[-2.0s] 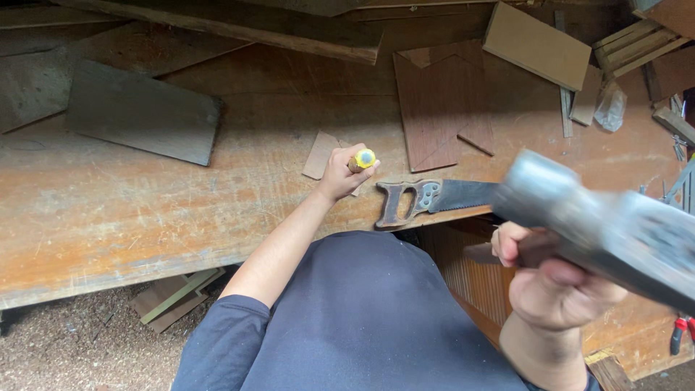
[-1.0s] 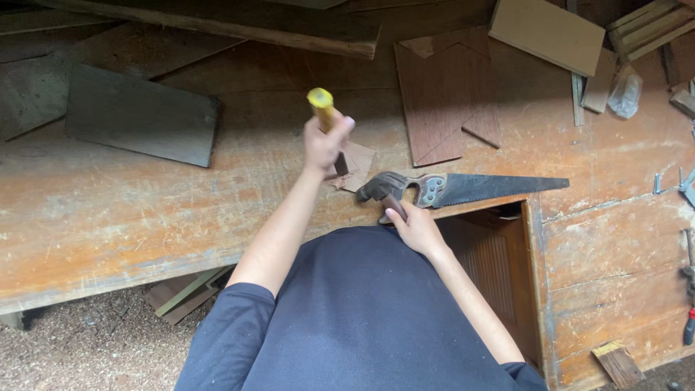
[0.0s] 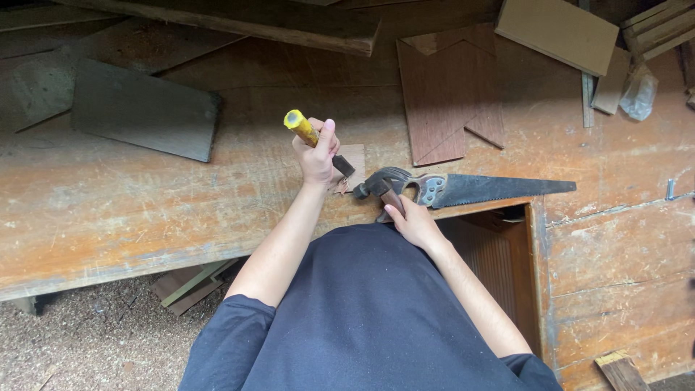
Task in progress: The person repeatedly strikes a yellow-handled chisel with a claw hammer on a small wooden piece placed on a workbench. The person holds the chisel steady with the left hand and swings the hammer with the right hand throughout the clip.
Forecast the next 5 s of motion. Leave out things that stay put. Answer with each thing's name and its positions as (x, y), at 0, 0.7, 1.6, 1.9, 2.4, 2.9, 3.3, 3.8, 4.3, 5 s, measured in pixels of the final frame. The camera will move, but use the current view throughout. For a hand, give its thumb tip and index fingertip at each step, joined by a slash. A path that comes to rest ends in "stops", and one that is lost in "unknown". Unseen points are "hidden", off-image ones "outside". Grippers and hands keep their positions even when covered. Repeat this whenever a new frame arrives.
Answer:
yellow-handled chisel: (316, 142) (315, 141) (352, 164) (348, 160) (345, 171) (348, 167) (355, 169) (356, 172) (359, 170) (354, 165)
claw hammer: (388, 192) (386, 195) (379, 195) (447, 188) (384, 190) (405, 186) (516, 228) (418, 178) (573, 251) (410, 198)
left hand: (331, 123)/(327, 136) (327, 123)/(325, 136) (376, 163)/(366, 170) (374, 163)/(361, 169) (364, 180)/(367, 160) (365, 178)/(367, 170) (377, 171)/(364, 172) (375, 180)/(377, 164) (381, 176)/(371, 173) (368, 172)/(367, 167)
right hand: (388, 207)/(393, 208) (389, 210)/(393, 205) (382, 211)/(386, 213) (440, 217)/(438, 210) (392, 216)/(404, 196) (404, 210)/(413, 192) (529, 228)/(491, 223) (420, 203)/(426, 185) (510, 251)/(509, 218) (408, 224)/(417, 209)

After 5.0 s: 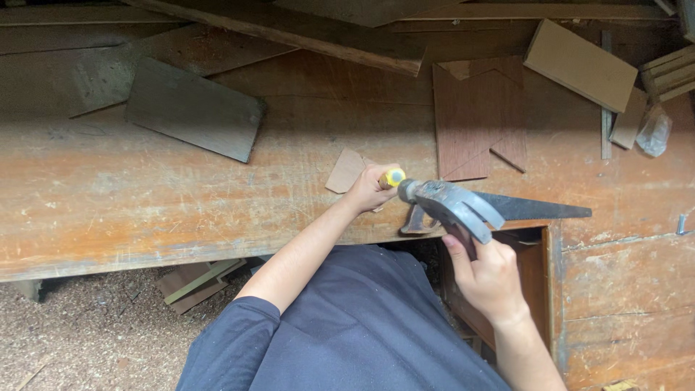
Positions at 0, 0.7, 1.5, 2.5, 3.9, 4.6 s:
yellow-handled chisel: (388, 179) (385, 173) (384, 183) (385, 185) (362, 155) (366, 169)
claw hammer: (451, 212) (428, 206) (434, 208) (433, 210) (409, 210) (410, 209)
small light wooden piece: (350, 174) (350, 174) (350, 174) (350, 174) (367, 189) (348, 174)
left hand: (401, 187)/(401, 182) (401, 186)/(393, 179) (403, 197)/(404, 186) (402, 197)/(402, 185) (372, 169)/(375, 153) (383, 178)/(376, 165)
right hand: (448, 237)/(457, 223) (431, 232)/(443, 219) (439, 239)/(451, 226) (449, 241)/(460, 229) (407, 228)/(413, 225) (409, 227)/(414, 223)

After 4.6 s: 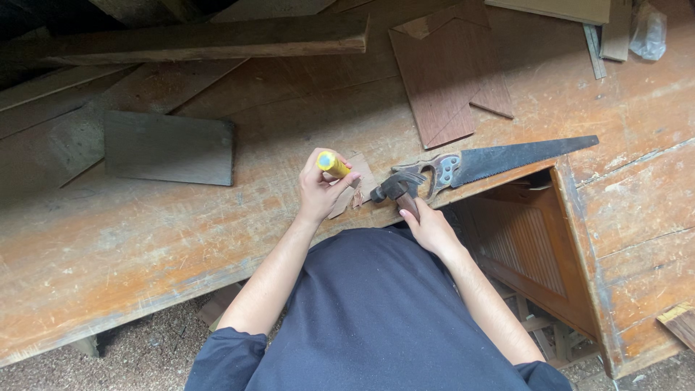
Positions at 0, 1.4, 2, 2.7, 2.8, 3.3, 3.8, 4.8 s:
yellow-handled chisel: (338, 168) (357, 178) (359, 190) (359, 190) (362, 188) (362, 185) (370, 185) (339, 170)
claw hammer: (402, 192) (396, 193) (517, 255) (415, 190) (445, 189) (406, 202) (434, 200) (375, 186)
left hand: (357, 173)/(347, 162) (381, 183)/(368, 187) (380, 194)/(365, 196) (377, 198)/(369, 194) (377, 198)/(369, 195) (376, 197)/(378, 189) (379, 196)/(376, 191) (365, 175)/(360, 170)
right hand: (403, 212)/(410, 205) (396, 210)/(405, 207) (441, 240)/(443, 213) (421, 215)/(422, 201) (449, 217)/(450, 202) (414, 229)/(418, 214) (428, 226)/(431, 206) (388, 205)/(383, 187)

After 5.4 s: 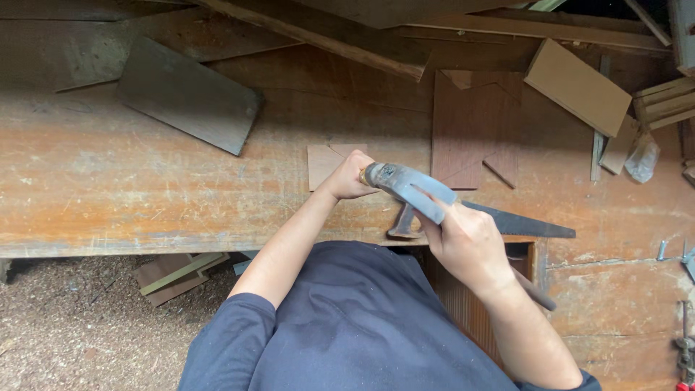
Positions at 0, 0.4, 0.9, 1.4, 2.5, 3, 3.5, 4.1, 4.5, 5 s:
yellow-handled chisel: (363, 176) (363, 174) (365, 172) (366, 172) (366, 174) (326, 128) (325, 137) (339, 160) (358, 181) (361, 174)
claw hammer: (414, 192) (418, 190) (426, 193) (428, 187) (415, 198) (386, 210) (391, 207) (392, 206) (386, 207) (579, 289)
small light wooden piece: (328, 164) (328, 164) (328, 164) (328, 164) (328, 164) (339, 176) (328, 168) stops
left hand: (385, 189)/(379, 183) (384, 188)/(380, 181) (385, 187)/(378, 182) (384, 185)/(382, 177) (382, 185)/(369, 183) (342, 131)/(330, 134) (342, 145)/(330, 150) (364, 172)/(349, 177) (379, 188)/(363, 188) (380, 184)/(365, 186)
right hand: (420, 216)/(425, 196) (420, 214)/(424, 195) (435, 224)/(440, 206) (419, 210)/(426, 195) (404, 213)/(405, 209) (379, 223)/(385, 219) (382, 221)/(390, 216) (386, 220)/(393, 214) (381, 220)/(387, 218) (501, 276)/(513, 259)

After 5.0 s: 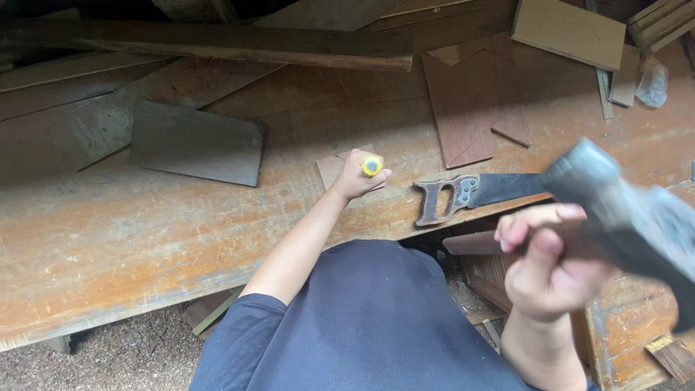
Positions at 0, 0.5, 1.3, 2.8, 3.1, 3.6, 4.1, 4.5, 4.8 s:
claw hammer: (614, 223) (414, 194) (414, 177) (461, 187) (586, 268) (416, 188) (611, 291) (431, 180) (465, 188)
right hand: (530, 230)/(539, 209) (410, 216)/(416, 201) (407, 202)/(418, 197) (449, 219)/(454, 205) (511, 253)/(485, 241) (407, 207)/(411, 195) (653, 320)/(582, 267) (426, 206)/(434, 192) (460, 213)/(462, 205)

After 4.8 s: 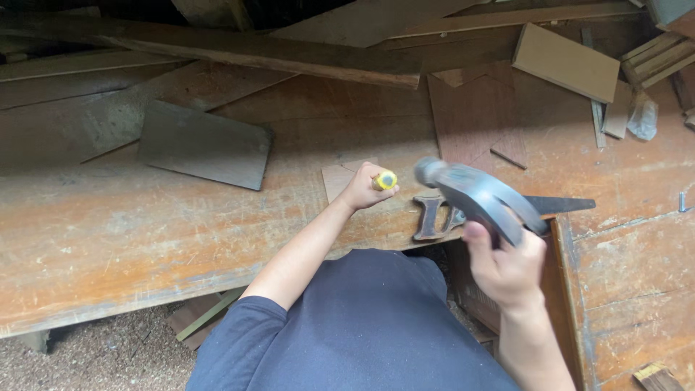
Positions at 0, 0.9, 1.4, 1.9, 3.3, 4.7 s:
yellow-handled chisel: (381, 181) (370, 171) (333, 137) (314, 154) (367, 182) (370, 183)
claw hammer: (478, 201) (431, 189) (410, 204) (409, 205) (510, 190) (420, 193)
small light wooden piece: (341, 179) (341, 179) (355, 183) (350, 174) stops
left hand: (399, 187)/(390, 187) (388, 178)/(373, 183) (347, 136)/(337, 142) (327, 148)/(315, 158) (390, 188)/(378, 191) (388, 196)/(387, 191)
right hand: (472, 225)/(474, 217) (421, 201)/(421, 203) (404, 216)/(409, 211) (402, 215)/(414, 206) (492, 217)/(481, 198) (423, 216)/(429, 203)

